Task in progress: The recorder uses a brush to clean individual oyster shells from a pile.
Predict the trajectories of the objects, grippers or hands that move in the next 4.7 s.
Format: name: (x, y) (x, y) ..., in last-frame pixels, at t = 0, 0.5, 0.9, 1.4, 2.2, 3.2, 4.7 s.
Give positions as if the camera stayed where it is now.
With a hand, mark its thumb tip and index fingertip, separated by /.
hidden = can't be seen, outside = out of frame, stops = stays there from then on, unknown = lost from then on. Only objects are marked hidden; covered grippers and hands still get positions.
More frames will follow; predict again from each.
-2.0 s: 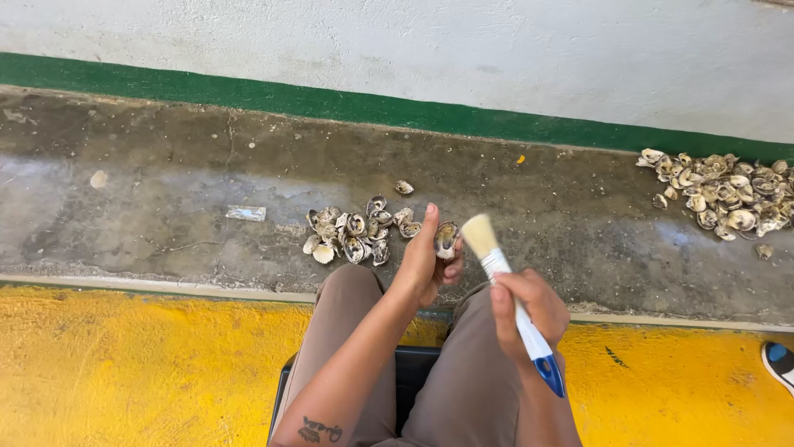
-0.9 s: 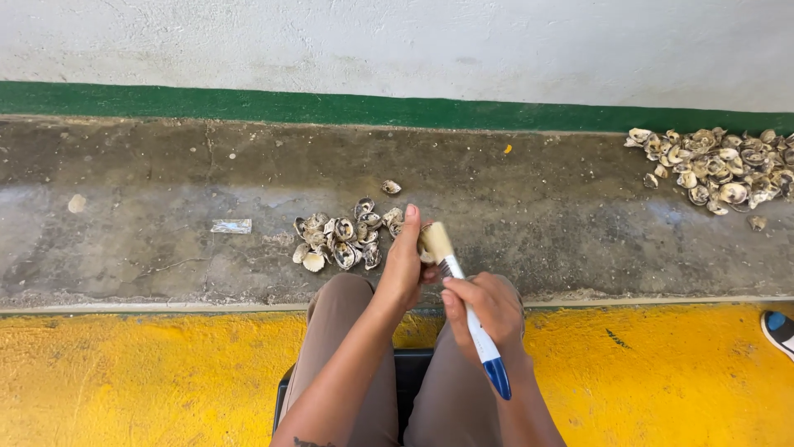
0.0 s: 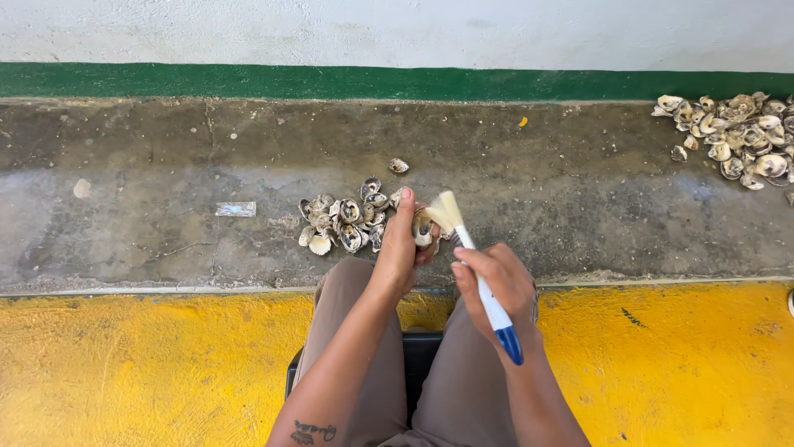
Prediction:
white and blue paintbrush: (479, 273) (497, 251) (497, 248) (496, 244) (495, 249) (478, 241) (492, 238)
small dark oyster shell: (424, 227) (335, 224) (326, 195) (312, 149) stops
jagged gray oyster shell: hidden (429, 250) (429, 250) (422, 246) (429, 182) (426, 181) (422, 172)
left hand: (402, 190)/(434, 220) (347, 221)/(344, 224) (395, 244)/(385, 222) (424, 272)/(429, 253) (418, 205)/(425, 182) (410, 188)/(428, 178) (409, 191)/(414, 170)
right hand: (454, 264)/(463, 251) (485, 246)/(485, 235) (488, 242)/(488, 234) (485, 237)/(484, 231) (478, 242)/(480, 230) (456, 227)/(463, 214) (469, 226)/(480, 213)

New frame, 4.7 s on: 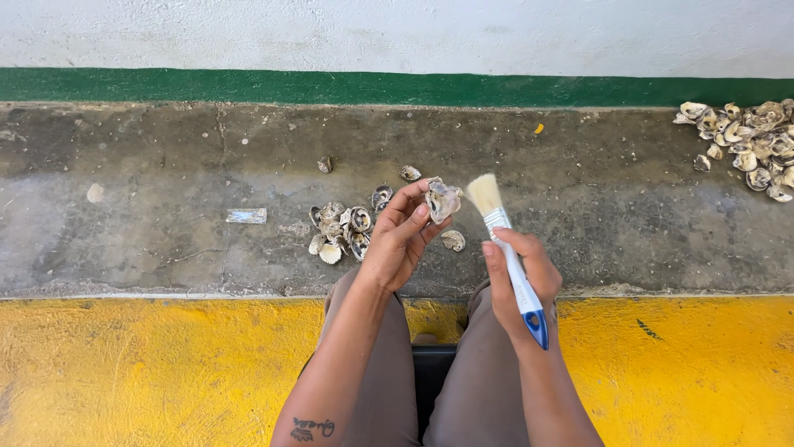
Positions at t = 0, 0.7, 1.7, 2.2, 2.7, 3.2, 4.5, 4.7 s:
white and blue paintbrush: (511, 258) (492, 278) (491, 279) (510, 275) (504, 280) (491, 279) (517, 264) (530, 268)
jagged gray oyster shell: (442, 200) (446, 199) (437, 204) (433, 205) (437, 213) (422, 210) (440, 226) (442, 226)
left hand: (424, 206)/(430, 183) (429, 209)/(433, 180) (424, 208)/(426, 182) (419, 203)/(429, 190) (419, 203)/(432, 183) (396, 189)/(449, 192) (409, 202)/(452, 214) (409, 201)/(459, 214)
right hand: (487, 245)/(499, 232) (469, 269)/(476, 255) (467, 269)/(475, 256) (490, 268)/(498, 252) (485, 273)/(490, 257) (467, 270)/(474, 254) (503, 252)/(499, 244) (518, 257)/(511, 250)

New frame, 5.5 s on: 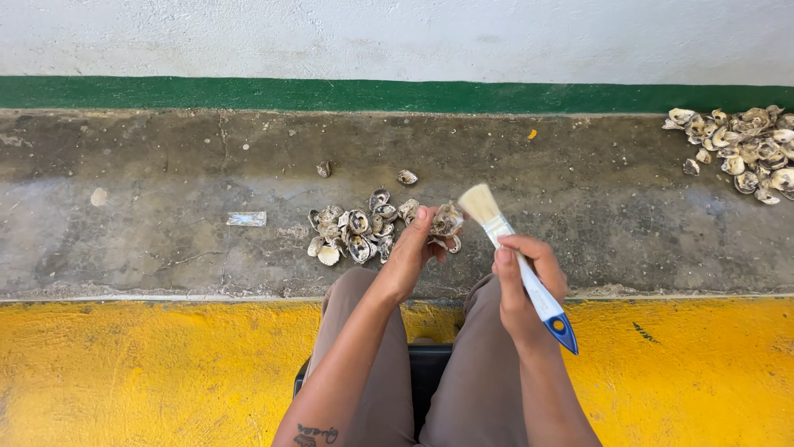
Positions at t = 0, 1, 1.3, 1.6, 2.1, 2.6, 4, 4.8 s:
white and blue paintbrush: (517, 264) (507, 265) (486, 279) (488, 283) (519, 272) (516, 278) (488, 281) (474, 282)
jagged gray oyster shell: (444, 221) (427, 212) (426, 214) (433, 218) (437, 227) (438, 229) (434, 229) (422, 233)
left hand: (422, 209)/(463, 218) (407, 203)/(439, 199) (407, 209)/(434, 198) (407, 215)/(431, 204) (423, 220)/(439, 208) (422, 223)/(438, 210) (418, 226)/(435, 218) (404, 223)/(425, 221)
right hand: (504, 250)/(505, 241) (494, 250)/(491, 244) (472, 269)/(470, 260) (466, 273)/(465, 263) (511, 265)/(503, 258) (505, 267)/(500, 259) (471, 267)/(472, 259) (455, 275)/(457, 265)

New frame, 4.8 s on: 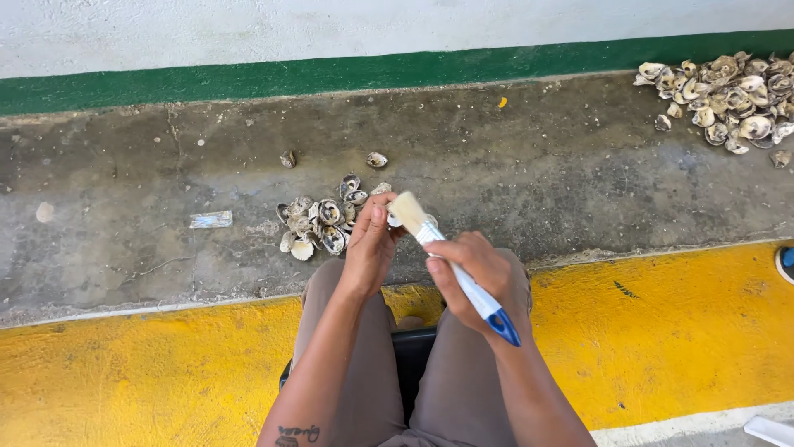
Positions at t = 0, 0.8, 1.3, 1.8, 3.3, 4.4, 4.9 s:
white and blue paintbrush: (452, 264) (472, 252) (451, 264) (448, 267) (438, 272) (433, 228) (427, 244)
jagged gray oyster shell: (396, 214) (393, 205) (390, 215) (388, 211) (388, 208) (351, 236) (355, 244)
round pale oyster shell: (429, 222) (429, 222) (429, 222) (429, 222) (429, 222) (429, 222) (405, 221)
left hand: (375, 206)/(398, 200) (379, 213)/(380, 194) (375, 217)/(388, 203) (375, 211)/(380, 199) (369, 208)/(377, 197) (362, 241)/(352, 226) (368, 245)/(364, 233)
right hand: (431, 258)/(433, 247) (453, 248)/(459, 221) (429, 261)/(431, 239) (421, 269)/(420, 243) (414, 281)/(408, 249) (421, 230)/(426, 225) (413, 249)/(424, 233)

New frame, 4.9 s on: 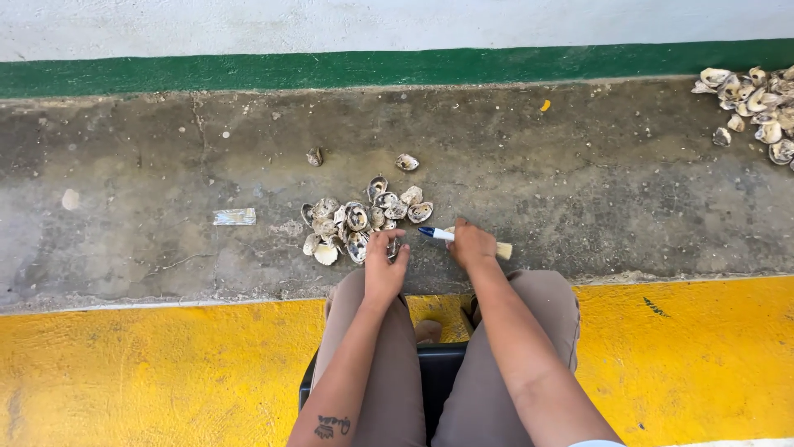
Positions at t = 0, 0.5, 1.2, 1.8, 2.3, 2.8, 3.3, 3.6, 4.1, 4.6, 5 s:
white and blue paintbrush: (464, 241) (439, 258) (497, 256) (457, 264) (453, 266) (454, 268) (446, 276) (469, 259) (465, 263) (459, 277) (462, 278)
round pale oyster shell: (452, 236) (418, 253) (405, 233) (408, 237) (408, 237) (413, 244) (412, 243) (412, 242) (419, 234) stops
left hand: (404, 248)/(401, 234) (407, 243)/(407, 234) (397, 237)/(388, 223) (401, 241)/(397, 222) (401, 242)/(399, 228) (406, 246)/(401, 236) stops
right hand: (449, 246)/(462, 229) (418, 266)/(419, 232) (485, 250)/(474, 237) (441, 262)/(444, 242) (437, 265)/(441, 246) (436, 266)/(441, 249) (431, 273)/(433, 258) (451, 253)/(455, 239) (450, 259)/(454, 246) (442, 278)/(444, 262) (445, 279)/(447, 260)

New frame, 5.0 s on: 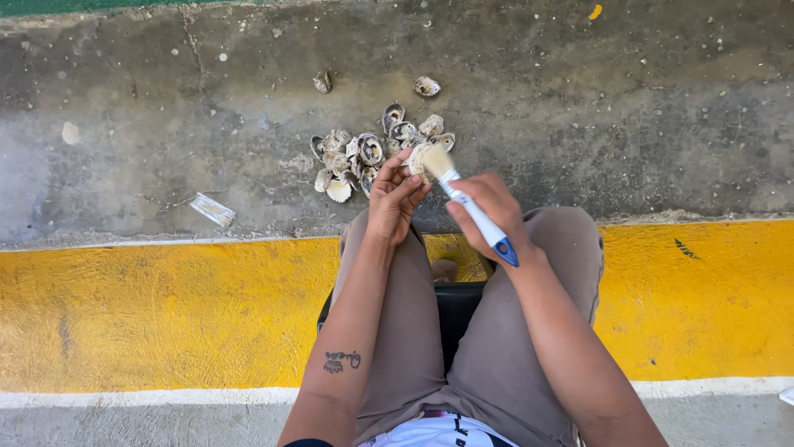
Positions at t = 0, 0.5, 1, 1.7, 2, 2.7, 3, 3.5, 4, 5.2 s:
round pale oyster shell: (421, 161) (421, 165) (419, 169) (428, 174) (426, 172) (432, 175) (430, 175) (416, 169) (414, 169) (429, 179)
left hand: (418, 178)/(409, 149) (416, 183)/(408, 154) (417, 184)/(407, 157) (419, 189)/(422, 155) (411, 178)/(417, 161) (426, 189)/(421, 163) (424, 189)/(420, 166) (413, 184)/(407, 166) (411, 183)/(404, 167) (423, 193)/(421, 165)
right hand: (450, 205)/(453, 185) (442, 215)/(441, 198) (447, 204)/(448, 186) (445, 211)/(442, 193) (452, 201)/(454, 180) (451, 205)/(467, 170) (466, 192)/(471, 172) (464, 194)/(466, 172) (450, 206)/(453, 180) (448, 202)/(455, 181)

